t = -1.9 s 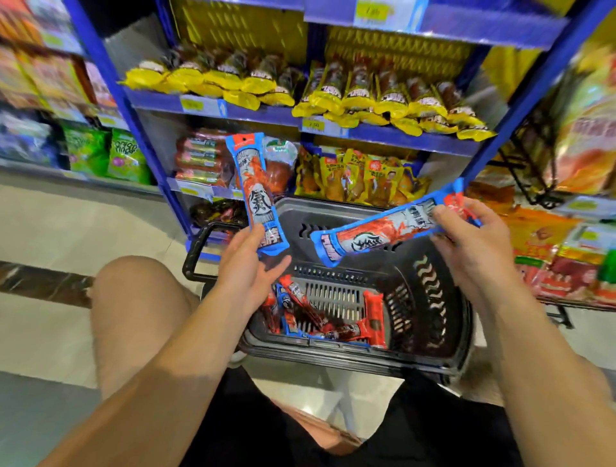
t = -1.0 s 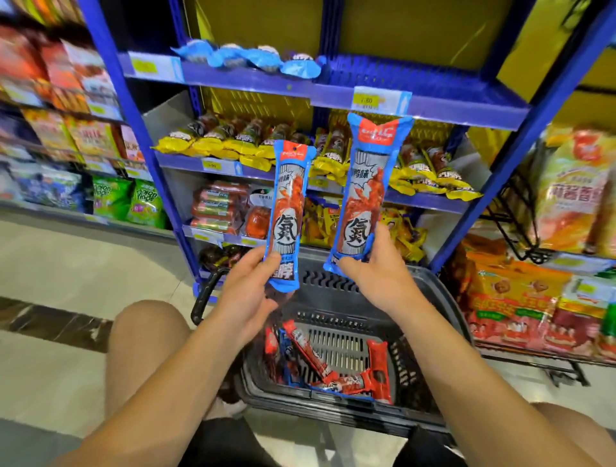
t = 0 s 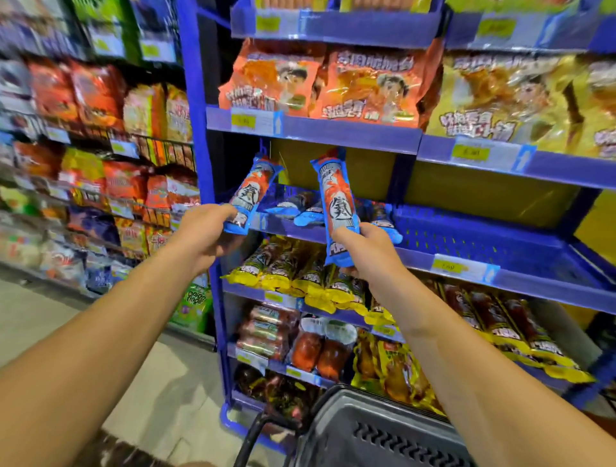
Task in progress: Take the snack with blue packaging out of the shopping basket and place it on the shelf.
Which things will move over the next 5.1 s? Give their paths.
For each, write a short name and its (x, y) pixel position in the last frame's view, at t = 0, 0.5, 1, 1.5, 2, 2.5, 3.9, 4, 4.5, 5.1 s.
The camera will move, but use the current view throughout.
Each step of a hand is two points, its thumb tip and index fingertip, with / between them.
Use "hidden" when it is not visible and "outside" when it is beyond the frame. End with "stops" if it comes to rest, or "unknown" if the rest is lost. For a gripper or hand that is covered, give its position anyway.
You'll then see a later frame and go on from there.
blue snack packet: (251, 194) (249, 198) (259, 198) (271, 199) (274, 199) (273, 196) (244, 194) stops
blue snack packet: (338, 209) (324, 197) (325, 198) (332, 198) (330, 201) (328, 204) hidden hidden hidden (347, 211)
left hand: (235, 213)/(237, 212) (240, 190)/(240, 198) (249, 202)/(252, 187) (262, 209)/(267, 193) (261, 209)/(269, 192) (264, 208)/(272, 196) (226, 209)/(218, 193) (230, 217)/(219, 192) (238, 225)/(228, 197) (266, 246)/(254, 217)
right hand: (332, 232)/(332, 233) (320, 212)/(322, 209) (322, 208)/(324, 210) (330, 210)/(329, 214) (329, 213)/(328, 216) (340, 215)/(332, 220) (315, 221)/(328, 204) (319, 222)/(332, 203) (321, 229)/(332, 207) (328, 266)/(338, 225)

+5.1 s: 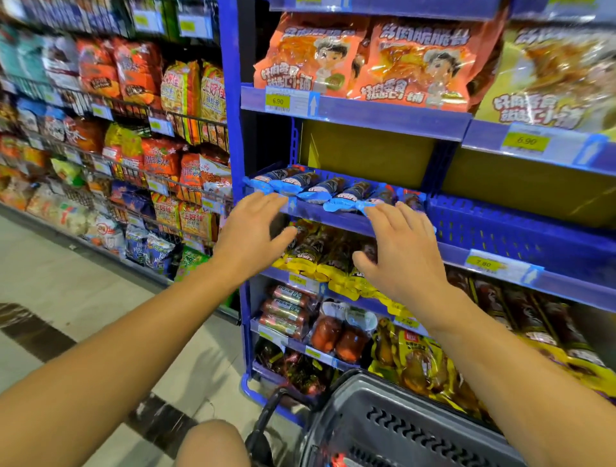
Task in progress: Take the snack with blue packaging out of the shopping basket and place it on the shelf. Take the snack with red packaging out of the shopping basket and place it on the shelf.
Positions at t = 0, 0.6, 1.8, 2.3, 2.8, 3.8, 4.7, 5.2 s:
red snack packet: hidden hidden outside outside outside (397, 464) outside outside
left hand: (294, 229)/(283, 199) (391, 444)/(380, 395) outside outside outside outside outside outside
right hand: (355, 253)/(369, 212) outside/(426, 421) outside outside outside outside outside outside

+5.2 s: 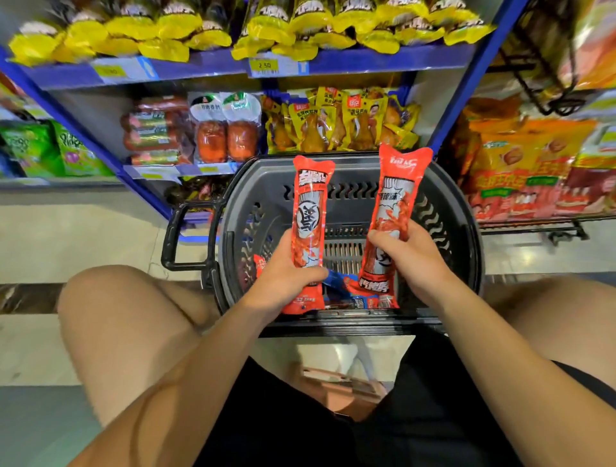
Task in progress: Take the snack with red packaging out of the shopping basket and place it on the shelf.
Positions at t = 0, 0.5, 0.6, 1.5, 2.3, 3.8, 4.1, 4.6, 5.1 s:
red snack packet: (309, 234) (275, 206) (272, 199) (311, 223) (277, 172) outside outside outside outside
red snack packet: (393, 220) (371, 243) (366, 239) (406, 197) (358, 180) outside outside outside outside
left hand: (331, 270)/(318, 239) (289, 196)/(288, 194) (272, 181)/(282, 184) (262, 211)/(265, 209) (278, 236)/(285, 211) outside outside outside outside
right hand: (367, 234)/(369, 230) (348, 251)/(353, 244) (342, 247)/(345, 239) (378, 223)/(383, 211) (355, 196)/(344, 178) outside outside outside outside

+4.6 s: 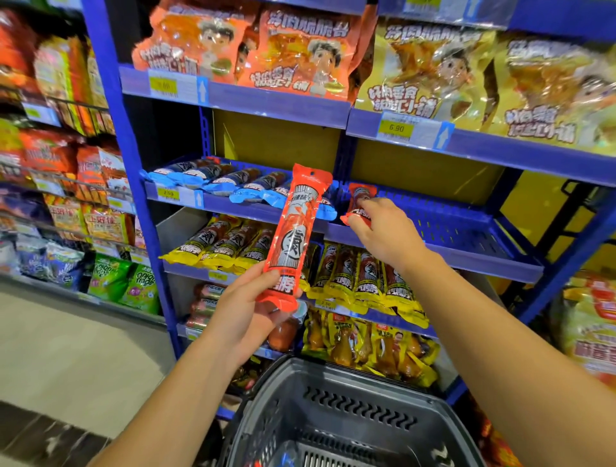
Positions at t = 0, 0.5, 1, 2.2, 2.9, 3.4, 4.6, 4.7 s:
red snack packet: (295, 237) (324, 233) (424, 225) (394, 208) (399, 226) hidden hidden hidden
red snack packet: (359, 203) (364, 206) (375, 207) (366, 204) (369, 223) hidden hidden hidden
red snack packet: outside outside outside outside outside hidden (359, 462) (364, 460)
left hand: (282, 275)/(289, 261) (314, 282)/(318, 261) (382, 249)/(375, 217) (367, 227)/(368, 201) (375, 355)/(366, 317) outside/(316, 455) outside/(338, 463) outside
right hand: (350, 214)/(360, 201) (350, 236)/(357, 213) (424, 222)/(423, 229) (391, 227)/(390, 203) (392, 376)/(399, 327) outside (368, 442)/(363, 444) (374, 440)/(369, 441)

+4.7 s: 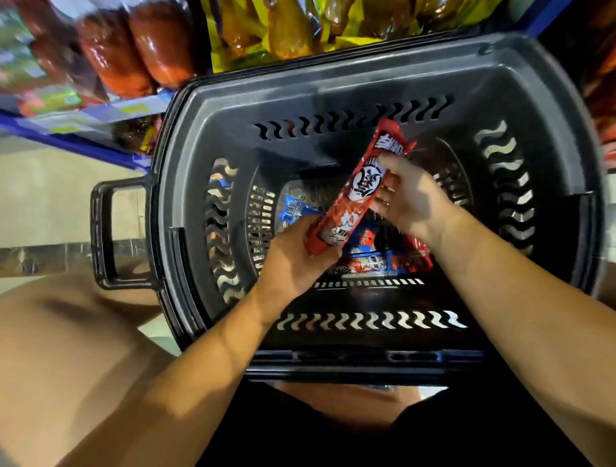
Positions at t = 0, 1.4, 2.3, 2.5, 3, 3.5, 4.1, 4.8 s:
red snack packet: (360, 190) (327, 212) (327, 227) (307, 230) (238, 300) (197, 365) (25, 350) hidden
red snack packet: (416, 248) (410, 213) (395, 206) (382, 211) (333, 344) (393, 302) (304, 308) hidden
left hand: (341, 250)/(329, 225) (331, 237)/(331, 222) (336, 247)/(336, 235) (318, 250)/(319, 236) (277, 274)/(283, 251) (255, 296)/(267, 279) (175, 258)/(180, 223) unknown
right hand: (373, 159)/(367, 162) (391, 233)/(404, 224) (393, 218)/(388, 215) (395, 227)/(383, 195) (455, 345)/(389, 217) (493, 161)/(466, 210) (382, 303)/(381, 276) unknown

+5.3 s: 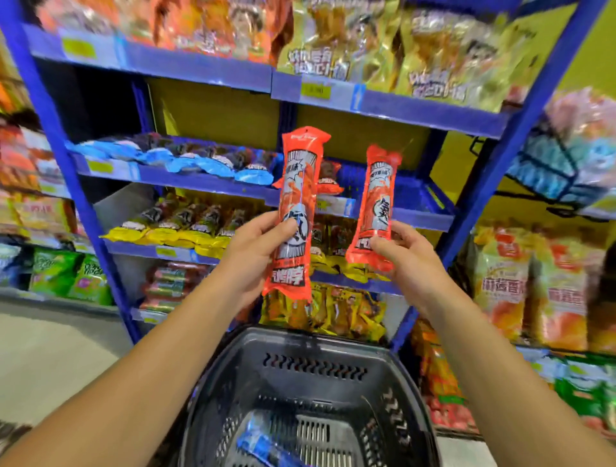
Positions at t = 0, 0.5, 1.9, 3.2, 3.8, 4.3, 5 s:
red snack packet: (296, 214) (295, 193) (365, 187) (388, 191) stops
red snack packet: (376, 209) (357, 185) hidden (357, 184) stops
left hand: (296, 223)/(305, 217) (294, 196)/(301, 192) (375, 197)/(374, 195) (357, 191)/(352, 160) (361, 200)/(363, 178) (368, 203)/(365, 174) (320, 378)/(314, 331)
right hand: (366, 241)/(368, 227) (362, 178)/(365, 181) (364, 229)/(369, 213) (400, 179)/(400, 172) (388, 199)/(386, 182) (382, 209)/(393, 179) (330, 419)/(341, 363)

